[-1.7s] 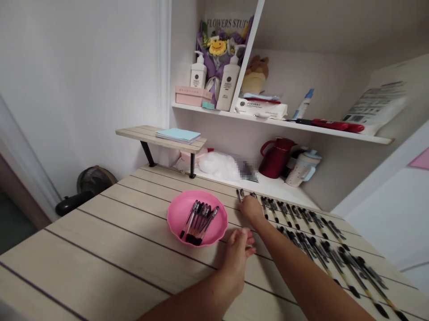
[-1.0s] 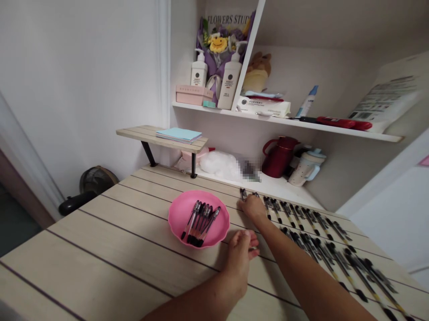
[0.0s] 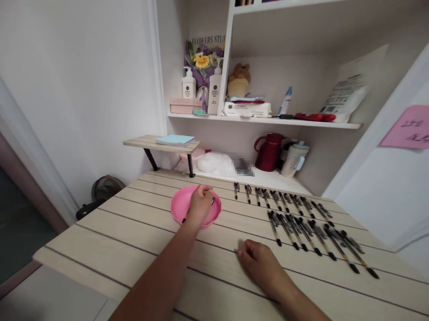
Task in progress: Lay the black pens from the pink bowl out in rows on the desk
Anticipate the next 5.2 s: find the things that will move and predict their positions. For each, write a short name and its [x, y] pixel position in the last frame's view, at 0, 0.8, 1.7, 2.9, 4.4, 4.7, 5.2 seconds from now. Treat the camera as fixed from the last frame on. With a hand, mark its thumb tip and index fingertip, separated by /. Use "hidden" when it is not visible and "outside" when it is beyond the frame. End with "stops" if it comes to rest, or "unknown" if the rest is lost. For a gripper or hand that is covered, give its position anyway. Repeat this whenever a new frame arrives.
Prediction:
black gel pen: hidden hidden [268, 244] [269, 246] [271, 249] [275, 266] [278, 272]
clear pen cap with black clip: hidden hidden [272, 226] [274, 229] [273, 242] [281, 245] [284, 251]
left hand: [211, 194]/[213, 193] [207, 213]/[205, 214] [278, 243]/[278, 252] [275, 246]/[274, 246] [282, 250]/[279, 251] [282, 253]/[280, 269] [287, 259]/[284, 274]
right hand: [242, 250]/[248, 261] [242, 257]/[245, 265] [268, 228]/[256, 234] [271, 229]/[265, 239] [273, 228]/[269, 238] [284, 229]/[277, 237] [287, 229]/[283, 246]

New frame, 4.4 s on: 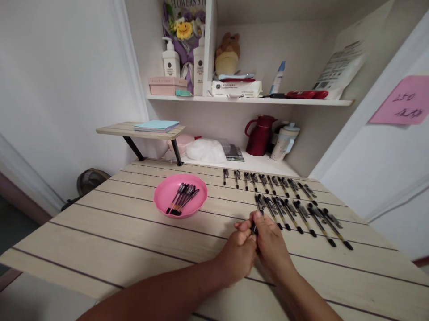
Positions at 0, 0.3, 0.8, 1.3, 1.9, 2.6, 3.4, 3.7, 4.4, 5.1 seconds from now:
black gel pen: [252, 234] [253, 251] [255, 256] [252, 237] [260, 255] [260, 257] [248, 242] [247, 242] [249, 243] [253, 246]
clear pen cap with black clip: [254, 226] [260, 229] [263, 235] [266, 221] hidden hidden [255, 223] [257, 223] [261, 217] hidden
left hand: [262, 233]/[260, 234] [261, 237]/[258, 253] [265, 243]/[262, 258] [262, 240]/[263, 242] [269, 258]/[260, 270] [270, 251]/[269, 265] [257, 234]/[253, 242] [257, 232]/[260, 244] [257, 234]/[262, 246] [266, 243]/[263, 248]
right hand: [254, 213]/[250, 222] [264, 214]/[257, 222] [266, 214]/[262, 230] [279, 205]/[269, 216] [296, 210]/[293, 239] [287, 206]/[282, 221] [254, 215]/[257, 228] [258, 213]/[253, 220] [258, 217]/[256, 214] [276, 207]/[269, 226]

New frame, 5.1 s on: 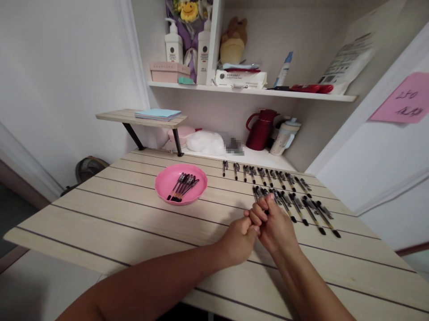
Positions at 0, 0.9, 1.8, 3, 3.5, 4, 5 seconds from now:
black gel pen: [249, 230] [249, 235] [244, 231] [238, 224] [238, 222] [238, 222] [236, 225]
clear pen cap with black clip: hidden hidden [267, 197] [243, 184] [245, 186] stops
left hand: [262, 228]/[258, 233] [258, 231]/[259, 240] [251, 223]/[254, 222] [242, 216]/[246, 214] [242, 216]/[246, 214] [242, 214]/[245, 214] [241, 206]/[243, 212]
right hand: [274, 195]/[266, 212] [283, 193]/[276, 213] [269, 191]/[276, 186] [245, 183]/[245, 183] [247, 190]/[249, 189] [254, 180]/[255, 186] [243, 195]/[240, 200]

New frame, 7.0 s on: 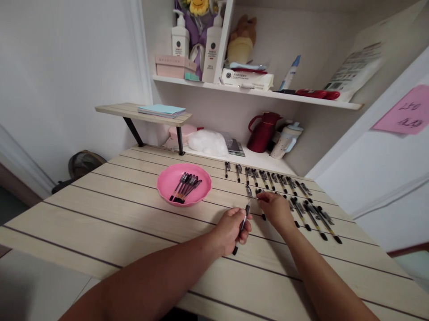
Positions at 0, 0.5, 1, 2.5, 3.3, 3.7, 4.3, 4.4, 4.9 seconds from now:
black gel pen: [242, 228] [241, 227] [242, 227] [247, 196] [249, 195] [249, 196] stops
left hand: [246, 210]/[250, 218] [246, 211]/[251, 218] [247, 211]/[250, 218] [235, 198]/[238, 201] [238, 199]/[241, 203] [238, 199]/[241, 203] [237, 199]/[238, 197] [235, 198]/[236, 194] [192, 174]/[192, 171]
right hand: [261, 200]/[256, 198] [259, 200]/[254, 200] [254, 201]/[255, 205] [252, 206]/[250, 209] [252, 204]/[252, 206] [253, 205]/[254, 206] [234, 218]/[233, 221] [229, 218]/[228, 220] [227, 220]/[227, 222]

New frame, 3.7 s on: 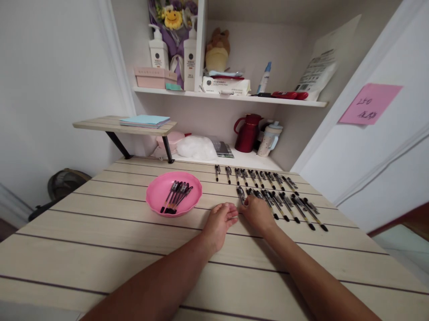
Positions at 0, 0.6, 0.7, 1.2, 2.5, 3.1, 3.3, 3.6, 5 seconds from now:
black gel pen: hidden hidden hidden hidden [153, 185] [240, 233] [241, 238] [241, 244] [230, 226]
clear pen cap with black clip: hidden hidden hidden hidden hidden [243, 217] [245, 220] [264, 204] [231, 185]
pink plastic bowl: [174, 193] [174, 193] [174, 193] [174, 193] [134, 198] [137, 195] stops
left hand: [229, 203]/[232, 206] [228, 203]/[229, 201] [226, 202]/[226, 198] [181, 183]/[182, 179] [153, 195]/[151, 196] [247, 222]/[244, 229] [247, 227]/[244, 232] [249, 231]/[252, 229] [230, 212]/[235, 212]
right hand: [245, 206]/[246, 207] [227, 222]/[227, 225] [223, 223]/[222, 225] [221, 225]/[222, 227] [219, 223]/[220, 229] [247, 202]/[242, 213] [249, 199]/[244, 210] [269, 192]/[260, 194] [233, 183]/[233, 185]

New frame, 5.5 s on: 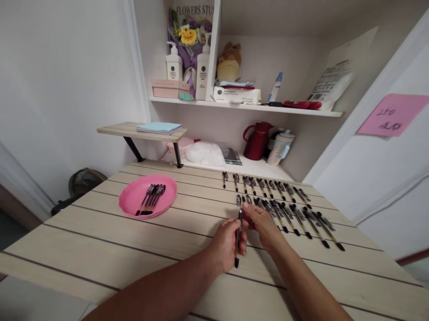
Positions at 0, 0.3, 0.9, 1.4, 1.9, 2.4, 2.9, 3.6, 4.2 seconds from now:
right hand: [243, 205]/[244, 217] [241, 208]/[241, 217] [241, 209]/[239, 215] [244, 209]/[239, 214] [242, 209]/[238, 215] [252, 201]/[251, 201] [245, 209]/[241, 212] [242, 209]/[241, 212] [245, 208]/[245, 210]

